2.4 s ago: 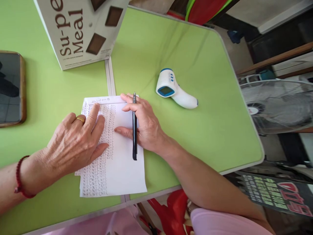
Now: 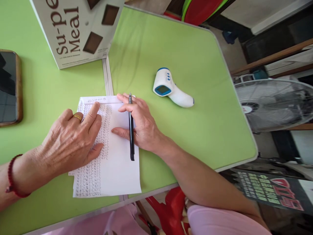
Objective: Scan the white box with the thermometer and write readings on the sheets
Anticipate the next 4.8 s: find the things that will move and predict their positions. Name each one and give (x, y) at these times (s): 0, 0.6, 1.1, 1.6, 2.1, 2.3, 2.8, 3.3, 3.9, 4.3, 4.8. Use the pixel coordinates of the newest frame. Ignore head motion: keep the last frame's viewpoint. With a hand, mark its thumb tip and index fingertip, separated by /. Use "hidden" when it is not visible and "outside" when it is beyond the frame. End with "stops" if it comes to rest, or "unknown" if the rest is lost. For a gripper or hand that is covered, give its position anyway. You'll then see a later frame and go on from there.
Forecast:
left hand: (95, 137)/(93, 122) (96, 138)/(93, 121) (96, 137)/(93, 121) (96, 137)/(93, 121) (96, 138)/(94, 121) (96, 138)/(94, 121) (97, 138)/(97, 122) (97, 137)/(101, 119) (97, 138)/(102, 119) (95, 138)/(97, 121) (95, 137)/(99, 119)

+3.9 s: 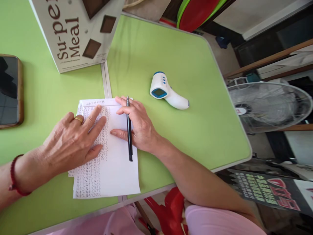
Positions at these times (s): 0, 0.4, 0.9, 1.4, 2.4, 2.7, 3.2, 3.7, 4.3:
left hand: (96, 139)/(101, 120) (95, 139)/(97, 123) (95, 138)/(99, 121) (95, 139)/(98, 122) (96, 139)/(99, 123) (97, 138)/(100, 123) (95, 137)/(99, 123) (97, 137)/(99, 123) (113, 169)/(121, 168)

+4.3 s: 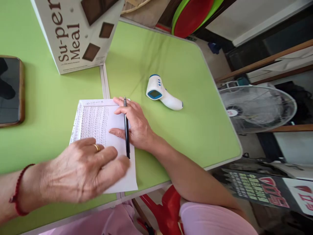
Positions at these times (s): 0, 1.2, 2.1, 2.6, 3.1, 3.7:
black pen: (127, 129) (127, 126) (131, 125) (126, 129) (131, 124) (149, 120)
left hand: (112, 164)/(119, 164) (130, 191)/(118, 197) (132, 220)/(138, 217) (122, 228)/(126, 219) outside/(132, 233) (116, 177)/(120, 171)
right hand: (107, 133)/(113, 116) (109, 135)/(113, 115) (110, 133)/(117, 113) (110, 126)/(111, 121) (111, 122)/(112, 116) (139, 111)/(134, 104)

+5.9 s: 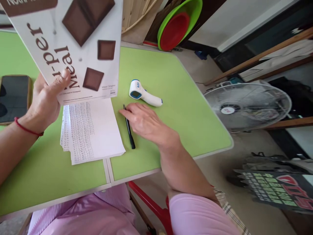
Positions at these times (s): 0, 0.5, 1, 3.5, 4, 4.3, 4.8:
white Super Meal box: (73, 46) (85, 68) (89, 69) (71, 50) (68, 57) (67, 58) (72, 73)
white and blue infrared thermometer: (144, 95) (141, 94) (104, 119) (138, 99) (135, 103) stops
black pen: (129, 127) (125, 128) (125, 128) (125, 128) (125, 128) (128, 127) (147, 110)
left hand: (74, 73)/(68, 64) (74, 86)/(72, 82) (75, 86)/(71, 83) (68, 81)/(54, 62) (65, 80)/(50, 66) (65, 80)/(37, 63) (109, 172)/(112, 147)
right hand: (130, 115)/(118, 115) (137, 102)/(139, 91) (98, 130)/(97, 120) (133, 106)/(135, 98) (133, 114)/(138, 113) (129, 122)/(126, 118) (140, 106)/(144, 99)

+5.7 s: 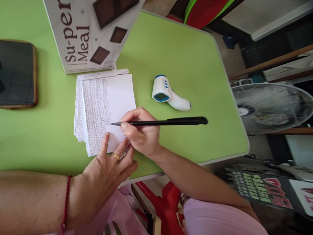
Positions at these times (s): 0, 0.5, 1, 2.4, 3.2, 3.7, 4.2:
black pen: (159, 123) (159, 133) (158, 135) (156, 134) (159, 134) (162, 132) (160, 133)
right hand: (122, 123)/(126, 124) (117, 129)/(125, 133) (116, 128)/(125, 135) (115, 130)/(124, 136) (117, 128)/(127, 134) stops

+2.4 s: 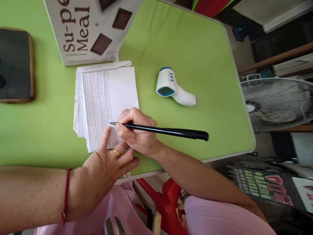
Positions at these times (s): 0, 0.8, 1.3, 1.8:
black pen: (159, 130) (163, 129) (166, 127) (163, 129)

